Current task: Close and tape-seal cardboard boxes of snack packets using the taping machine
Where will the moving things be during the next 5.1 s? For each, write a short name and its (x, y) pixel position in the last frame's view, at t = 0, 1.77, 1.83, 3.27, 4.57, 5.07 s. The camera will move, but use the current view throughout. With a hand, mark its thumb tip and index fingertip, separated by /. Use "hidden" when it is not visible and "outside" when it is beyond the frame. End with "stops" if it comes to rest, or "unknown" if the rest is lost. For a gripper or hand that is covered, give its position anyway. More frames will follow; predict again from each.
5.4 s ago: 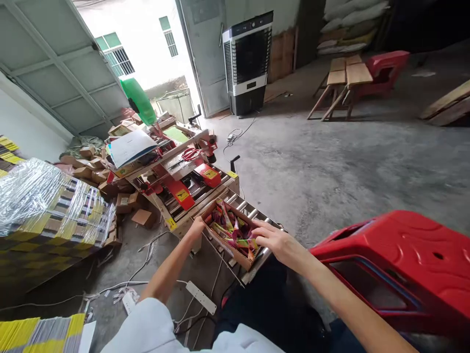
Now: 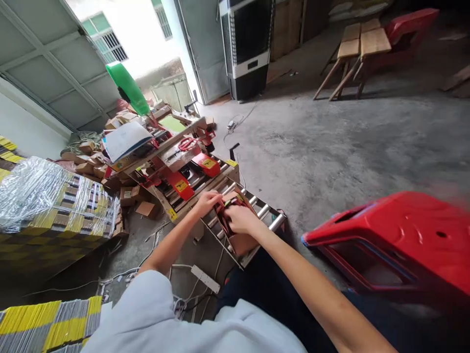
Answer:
left hand: (223, 194)/(223, 205) (241, 200)/(240, 197) (240, 199)/(239, 196) unknown
right hand: (228, 217)/(225, 217) (242, 215)/(246, 197) (240, 216)/(253, 198) unknown

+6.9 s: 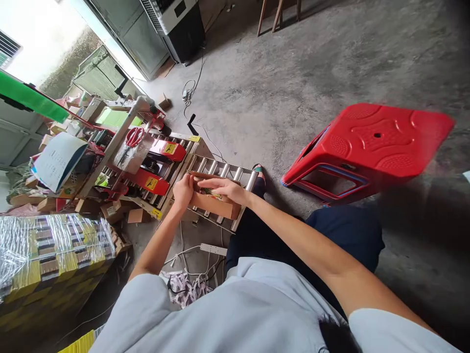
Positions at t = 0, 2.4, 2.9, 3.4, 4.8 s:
cardboard box of snack packets: hidden hidden outside (207, 200) (226, 202)
left hand: (191, 178)/(193, 181) outside (349, 207)/(359, 228) (187, 187)/(191, 184) (205, 176)/(206, 177)

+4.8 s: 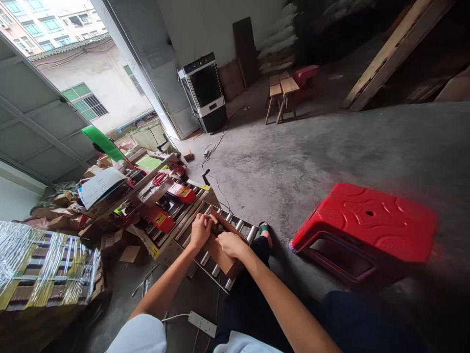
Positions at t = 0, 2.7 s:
left hand: (210, 219)/(210, 220) (266, 289)/(262, 291)

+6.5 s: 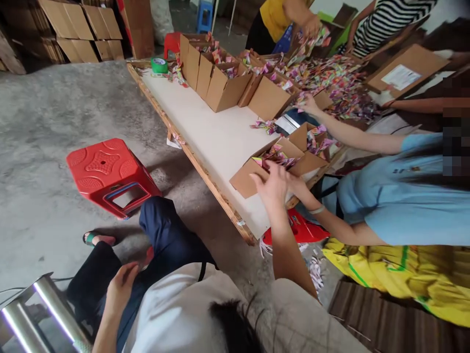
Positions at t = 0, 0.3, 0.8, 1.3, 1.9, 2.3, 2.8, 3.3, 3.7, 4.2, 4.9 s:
cardboard box of snack packets: (263, 171) (256, 179) (155, 255) outside outside outside outside outside outside outside outside
left hand: (140, 265)/(139, 264) (174, 217)/(177, 218) unknown
right hand: (253, 170)/(263, 164) (260, 177)/(268, 184) (179, 296)/(188, 296) outside outside outside outside outside outside outside outside

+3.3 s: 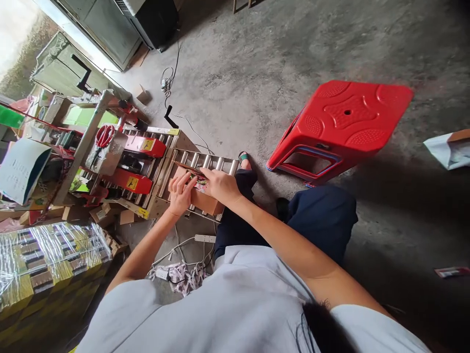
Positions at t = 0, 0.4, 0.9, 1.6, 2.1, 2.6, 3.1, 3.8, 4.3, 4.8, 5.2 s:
cardboard box of snack packets: (200, 192) (200, 192) (199, 188) (197, 191) (145, 164) hidden hidden hidden hidden hidden hidden
cardboard box of snack packets: hidden hidden hidden hidden hidden hidden hidden hidden (197, 193) (182, 185) (190, 180)
left hand: (189, 189)/(194, 179) (196, 187)/(205, 175) (197, 179)/(201, 177) (222, 209)/(209, 179) (151, 163)/(138, 150) (294, 237)/(300, 221) (281, 223)/(279, 214) (395, 212)/(434, 250) unknown
right hand: (205, 182)/(201, 170) (210, 180)/(202, 168) (206, 182)/(203, 169) (224, 192)/(220, 179) (267, 208)/(268, 203) (281, 220)/(279, 217) unknown

